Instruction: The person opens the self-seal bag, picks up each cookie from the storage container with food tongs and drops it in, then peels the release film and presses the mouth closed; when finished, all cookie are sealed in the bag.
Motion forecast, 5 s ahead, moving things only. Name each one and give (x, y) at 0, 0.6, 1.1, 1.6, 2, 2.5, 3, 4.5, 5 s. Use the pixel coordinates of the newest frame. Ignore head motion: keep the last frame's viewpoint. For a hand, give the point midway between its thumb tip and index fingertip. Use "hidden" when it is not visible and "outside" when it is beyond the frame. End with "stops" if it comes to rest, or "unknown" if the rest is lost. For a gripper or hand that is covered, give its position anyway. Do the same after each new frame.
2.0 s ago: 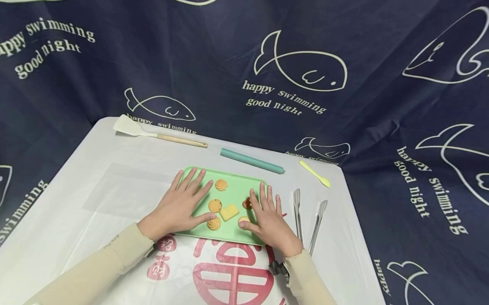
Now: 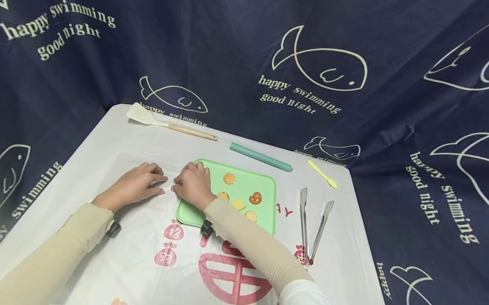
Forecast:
clear plastic self-seal bag: (141, 176) (142, 176) (146, 174) (149, 173) (155, 174) (162, 172) (160, 173) stops
metal food tongs: (313, 225) (313, 225) (313, 225) (313, 225) (313, 225) (315, 221) (311, 217) (277, 207) (276, 208)
left hand: (167, 186) (167, 186) (165, 178) stops
right hand: (176, 185) (177, 185) (177, 185) (183, 176) (277, 175) (324, 222) (321, 220) (285, 214) (284, 213)

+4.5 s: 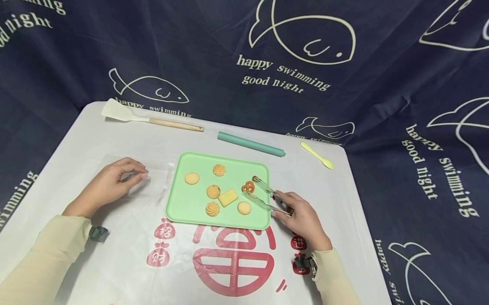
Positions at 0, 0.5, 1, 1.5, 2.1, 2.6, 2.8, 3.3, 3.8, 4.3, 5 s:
metal food tongs: (269, 197) (268, 198) (263, 192) (215, 181) (182, 183) (173, 182) (174, 184) (235, 190) (266, 207) (275, 200) (273, 196)
brown pretzel-shaped cookie: (248, 187) (248, 187) (241, 183) (190, 177) (158, 182) (149, 183) (151, 190) stops
plain round pale cookie: (244, 208) (244, 208) (244, 208) (244, 208) (244, 208) (244, 208) (244, 208) (244, 208) (244, 208) (247, 199) (249, 190)
right hand: (278, 203) (277, 203) (272, 196) (225, 185) (191, 187) (183, 185) (186, 187) (242, 195) (275, 212) (286, 204) (284, 200)

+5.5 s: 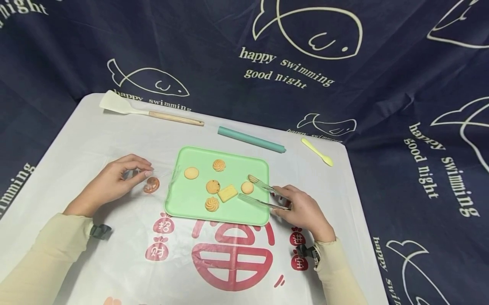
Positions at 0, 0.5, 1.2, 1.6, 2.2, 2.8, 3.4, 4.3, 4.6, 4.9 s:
metal food tongs: (267, 196) (268, 197) (268, 198) (268, 196) (225, 180) (186, 184) (168, 180) (230, 184) (253, 198) (248, 199)
plain round pale cookie: (247, 187) (247, 187) (245, 189) (246, 186) (199, 175) (161, 185) (142, 180) (142, 186) stops
right hand: (277, 200) (277, 202) (277, 202) (277, 200) (234, 184) (197, 187) (180, 181) (237, 189) (262, 201) (258, 203)

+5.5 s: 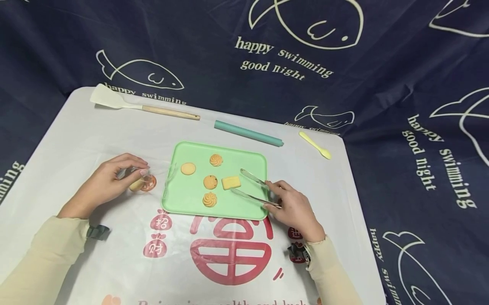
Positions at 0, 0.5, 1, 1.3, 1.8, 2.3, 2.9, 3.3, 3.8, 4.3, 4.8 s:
metal food tongs: (258, 189) (261, 196) (260, 187) (254, 186) (258, 184) (259, 185) (258, 186) (236, 181) (191, 180) (178, 178) (168, 179)
rectangular yellow cookie: (231, 182) (231, 182) (231, 182) (229, 181) (232, 177) (232, 176) (230, 176) (207, 176) (157, 180) (145, 179) (138, 181)
right hand: (269, 195) (272, 203) (269, 192) (264, 190) (269, 189) (268, 189) (267, 190) (246, 188) (202, 183) (189, 181) (181, 180)

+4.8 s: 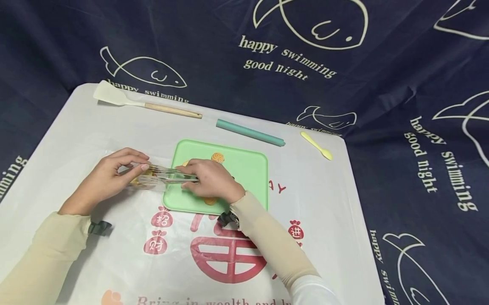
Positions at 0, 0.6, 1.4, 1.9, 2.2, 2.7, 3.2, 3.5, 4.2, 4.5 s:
metal food tongs: (170, 176) (167, 174) (190, 173) (251, 182) (251, 182) (244, 170) (238, 168) (248, 168) (238, 168) (234, 166)
right hand: (182, 178) (179, 176) (200, 177) (261, 186) (261, 187) (253, 176) (248, 171) (257, 172) (247, 171) (244, 169)

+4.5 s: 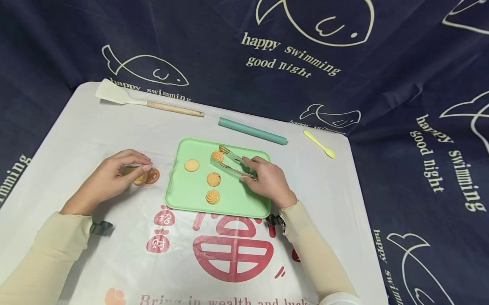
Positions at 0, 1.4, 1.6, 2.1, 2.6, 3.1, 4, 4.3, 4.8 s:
metal food tongs: (236, 165) (235, 167) (235, 167) (211, 173) (177, 174) (164, 174) (177, 172) (217, 175) (240, 184)
golden swirl cookie: (217, 157) (215, 161) (215, 161) (186, 169) (151, 174) (138, 176) stops
right hand: (246, 168) (247, 171) (246, 171) (223, 177) (191, 177) (177, 175) (190, 175) (228, 180) (249, 189)

